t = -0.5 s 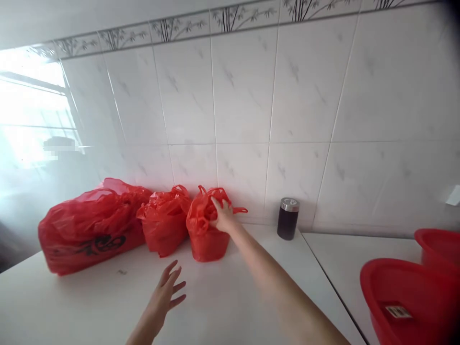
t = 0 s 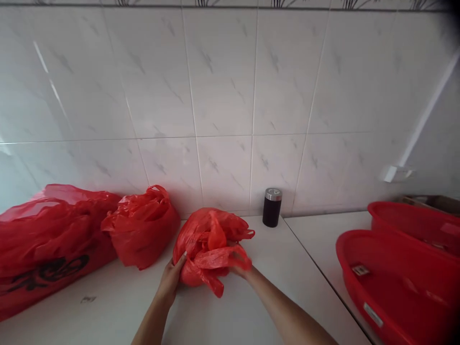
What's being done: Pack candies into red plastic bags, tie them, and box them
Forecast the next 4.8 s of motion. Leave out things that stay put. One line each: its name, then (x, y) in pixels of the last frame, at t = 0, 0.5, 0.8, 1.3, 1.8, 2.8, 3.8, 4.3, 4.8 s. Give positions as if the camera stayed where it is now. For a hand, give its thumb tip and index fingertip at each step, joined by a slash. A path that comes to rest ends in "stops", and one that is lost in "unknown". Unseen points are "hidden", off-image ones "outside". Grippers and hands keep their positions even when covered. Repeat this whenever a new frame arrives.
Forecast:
red plastic bag stuffed with bags: (208, 245) (196, 241) (202, 250) (196, 245) (195, 231) (199, 224) stops
thin red plastic bag: hidden (276, 293) outside outside outside (250, 304) (326, 343) outside outside
thin red plastic bag: hidden (280, 248) (301, 249) stops
crumpled red plastic bag: hidden hidden hidden hidden (250, 234) (253, 225) stops
left hand: (186, 251)/(188, 249) (174, 252)/(178, 249) (185, 257)/(186, 255) (176, 250)/(175, 247) (171, 248)/(160, 241) (235, 265)/(237, 243) (258, 286)/(261, 286) (268, 316)/(278, 332) (246, 329)/(250, 330)

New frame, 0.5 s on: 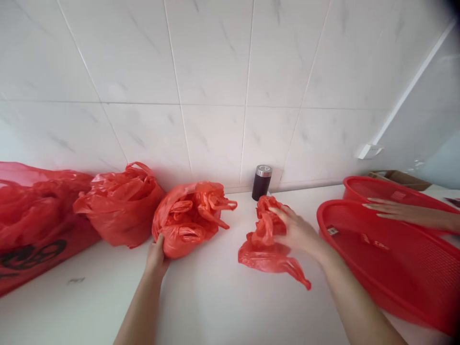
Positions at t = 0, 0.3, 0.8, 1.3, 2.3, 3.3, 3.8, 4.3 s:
red plastic bag stuffed with bags: (188, 218) (196, 226) (190, 222) (186, 209) (191, 201) stops
thin red plastic bag: (267, 255) (266, 294) (266, 294) (266, 294) (245, 266) (316, 287) outside (310, 344)
thin red plastic bag: (270, 218) (288, 217) stops
left hand: (166, 230)/(170, 227) (179, 234)/(179, 232) (168, 227)/(166, 226) (163, 226)/(150, 220) (231, 236)/(233, 216) (254, 251)/(256, 250) (265, 274)/(274, 285) (246, 286)/(248, 286)
right hand: (274, 226)/(271, 208) (205, 232)/(207, 202) (224, 210)/(214, 203) (261, 205)/(264, 187) (239, 226)/(245, 211) (327, 257)/(314, 251) outside/(302, 337) (371, 307)/(347, 270)

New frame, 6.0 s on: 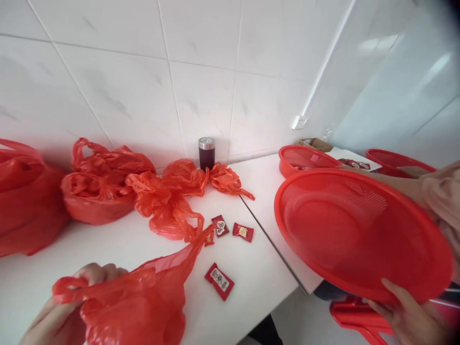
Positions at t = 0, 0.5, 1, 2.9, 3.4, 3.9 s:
thin red plastic bag: hidden hidden outside hidden (157, 315) (171, 308)
handful of red wrapped candies: (224, 240) (224, 240) (224, 240) (202, 249) (207, 245) (246, 224)

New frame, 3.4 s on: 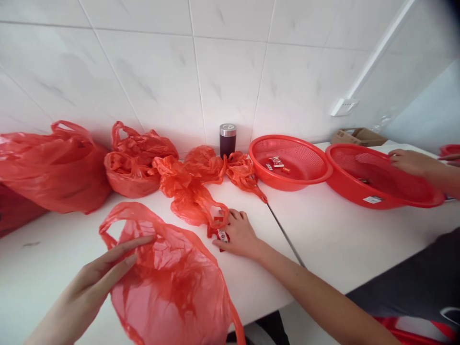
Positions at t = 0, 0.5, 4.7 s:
thin red plastic bag: (172, 283) (184, 280) outside
thin red plastic bag: (243, 173) (243, 173) (231, 176)
handful of red wrapped candies: (221, 231) (263, 217) hidden
left hand: (136, 258)/(149, 241) (156, 247)/(161, 227) (176, 213)/(161, 187)
right hand: (217, 243)/(216, 226) (258, 215)/(259, 215) (247, 181)/(240, 188)

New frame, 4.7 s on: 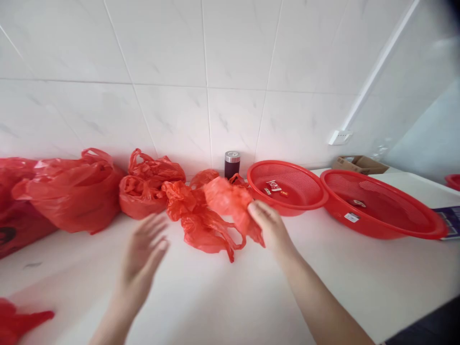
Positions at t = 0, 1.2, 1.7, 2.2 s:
thin red plastic bag: (233, 204) (221, 259) (214, 272) (208, 276)
left hand: (180, 239)/(168, 211) (187, 252)/(197, 228) (207, 276)/(202, 272) (154, 268)/(158, 245)
right hand: (248, 209)/(241, 214) (258, 263)/(235, 265) (238, 275)/(230, 277) (278, 233)/(265, 217)

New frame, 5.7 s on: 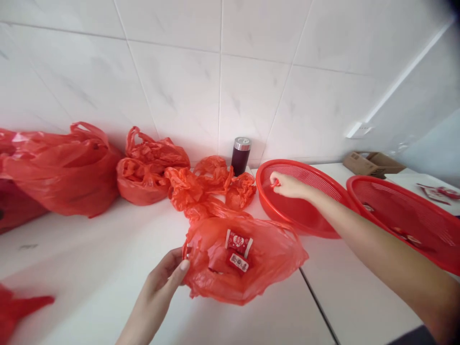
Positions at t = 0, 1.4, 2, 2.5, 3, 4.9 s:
thin red plastic bag: (241, 259) (164, 298) (139, 275) (178, 292) (190, 265) outside
thin red plastic bag: (188, 194) (188, 194) (188, 194) (188, 194) (188, 194) (211, 207)
left hand: (195, 261)/(194, 254) (161, 219)/(168, 197) (151, 248)/(154, 260) (165, 235)/(182, 227) (128, 277)/(140, 261) outside
right hand: (269, 191)/(269, 190) (88, 232)/(85, 208) (151, 239)/(133, 222) (175, 238)/(179, 251) (238, 225)/(234, 223) (228, 214)/(229, 204)

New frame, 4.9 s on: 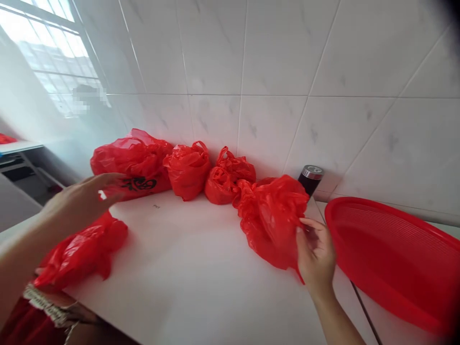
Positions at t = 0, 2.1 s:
thin red plastic bag: (275, 220) outside
left hand: (125, 190)/(123, 179) (214, 270)/(218, 271)
right hand: (300, 229)/(302, 221) outside

